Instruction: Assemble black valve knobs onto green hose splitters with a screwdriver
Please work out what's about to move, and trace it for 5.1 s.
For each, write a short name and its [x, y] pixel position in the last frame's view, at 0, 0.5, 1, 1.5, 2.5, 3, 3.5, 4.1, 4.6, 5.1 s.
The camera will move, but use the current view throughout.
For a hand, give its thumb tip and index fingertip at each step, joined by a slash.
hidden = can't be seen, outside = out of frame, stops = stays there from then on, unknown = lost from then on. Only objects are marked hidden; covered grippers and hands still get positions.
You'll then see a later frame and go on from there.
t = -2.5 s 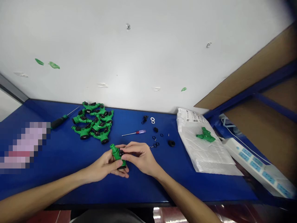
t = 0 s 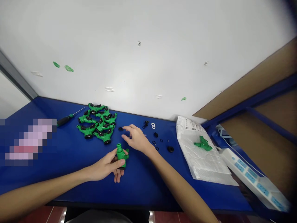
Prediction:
green hose splitter: [122, 155] [118, 149] [119, 151] [119, 151] [120, 153] [120, 157] [120, 161] [118, 152] stops
black valve knob: [121, 129] [125, 144] [123, 150] [122, 148] [123, 151] [123, 153] [122, 151] stops
left hand: [126, 159]/[127, 156] [122, 150]/[124, 146] [123, 152]/[126, 148] [123, 153]/[125, 151] [124, 155]/[128, 151] [123, 155]/[127, 156] [122, 156]/[123, 163] [121, 150]/[126, 148] [120, 151]/[123, 155] [120, 152]/[123, 152]
right hand: [123, 136]/[121, 130] [127, 141]/[122, 141] [123, 151]/[118, 146] [122, 151]/[120, 146] [125, 151]/[120, 148] [127, 152]/[119, 154] [126, 155]/[116, 159] [120, 152]/[120, 151] [122, 152]/[118, 151] [120, 151]/[118, 154]

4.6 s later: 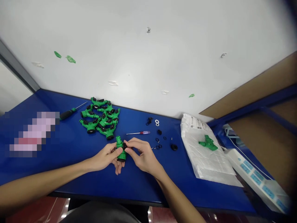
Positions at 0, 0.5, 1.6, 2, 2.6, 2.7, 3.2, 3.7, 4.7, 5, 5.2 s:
black valve knob: [125, 146] [124, 145] [119, 146] [120, 143] [121, 145] [122, 145] [122, 144] [122, 146] stops
left hand: [124, 147]/[126, 151] [123, 148]/[126, 148] [121, 143]/[120, 143] [124, 141]/[122, 142] [122, 139]/[125, 142] [123, 140]/[125, 142] stops
right hand: [125, 148]/[121, 147] [124, 147]/[122, 150] [140, 139]/[137, 136] [152, 150]/[150, 150] [128, 143]/[126, 145] [125, 144]/[123, 147] [125, 145]/[122, 150] stops

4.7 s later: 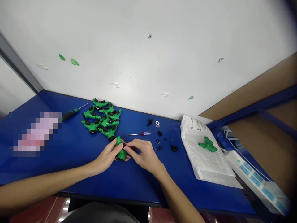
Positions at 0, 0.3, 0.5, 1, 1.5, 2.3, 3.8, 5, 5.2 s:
small screwdriver with red and purple handle: [141, 134] [141, 134] [141, 134] [141, 134] [141, 134] [141, 134] [144, 142] stops
right hand: [126, 147]/[124, 149] [128, 147]/[125, 149] [127, 147]/[125, 149] [128, 147]/[126, 151] [127, 147]/[126, 150] [127, 146]/[128, 152] [152, 143]/[149, 142] [146, 144]/[146, 141] [146, 142]/[146, 142]

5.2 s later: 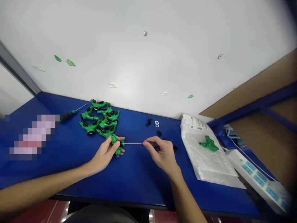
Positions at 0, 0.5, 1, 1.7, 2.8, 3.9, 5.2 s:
small screwdriver with red and purple handle: [142, 144] [142, 145] [142, 144] [143, 145] [143, 145] [143, 147] [151, 141]
right hand: [144, 143]/[145, 143] [144, 145]/[143, 142] [143, 144]/[144, 146] [144, 147]/[143, 143] [145, 146]/[144, 146] [145, 149]/[144, 146] [150, 140]/[149, 141]

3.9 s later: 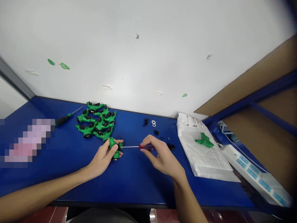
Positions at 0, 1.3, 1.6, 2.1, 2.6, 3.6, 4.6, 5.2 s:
green hose splitter: [115, 149] [117, 149] [118, 152] [119, 150] [117, 149] [122, 150] stops
black valve knob: [119, 147] [119, 147] [119, 149] [117, 149] [116, 148] [125, 156] stops
black valve knob: [156, 132] hidden hidden [158, 132] [150, 136] [129, 147] stops
small screwdriver with red and purple handle: [139, 147] [147, 141] [144, 135] [140, 133] stops
left hand: [118, 143]/[120, 144] [118, 143]/[120, 144] [120, 145]/[120, 147] [124, 156]/[120, 148] [124, 154]/[119, 148] [119, 160]/[122, 137] [119, 166]/[120, 139] [117, 165]/[119, 138]
right hand: [142, 148]/[141, 145] [146, 140]/[146, 141] [145, 135]/[145, 136] [153, 131]/[153, 130] [147, 133]/[144, 129] [129, 142]/[128, 145] [128, 144]/[129, 150] [128, 147]/[128, 148]

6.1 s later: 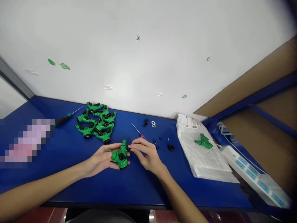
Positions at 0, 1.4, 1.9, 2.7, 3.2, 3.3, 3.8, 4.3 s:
green hose splitter: [121, 157] [121, 153] [120, 150] [120, 151] stops
black valve knob: [121, 157] [123, 156] [120, 150] [120, 152] [119, 154] [117, 157] stops
black valve knob: [129, 149] [127, 148] [125, 143] [126, 144] [126, 146] stops
small metal screw: [153, 149] [153, 149] [153, 149] [143, 147] [128, 148] [127, 149] stops
left hand: [113, 152]/[127, 144] [113, 157]/[122, 140] [113, 150]/[123, 138] [112, 151]/[123, 138] [112, 153]/[124, 140] [114, 155]/[125, 140] [116, 157]/[124, 138] [117, 156]/[122, 137]
right hand: [134, 149]/[126, 148] [129, 152]/[125, 145] [151, 144]/[149, 143] [145, 146]/[141, 146] [130, 147]/[129, 148] [128, 149]/[127, 151] [128, 150]/[122, 150] [127, 148]/[124, 151]

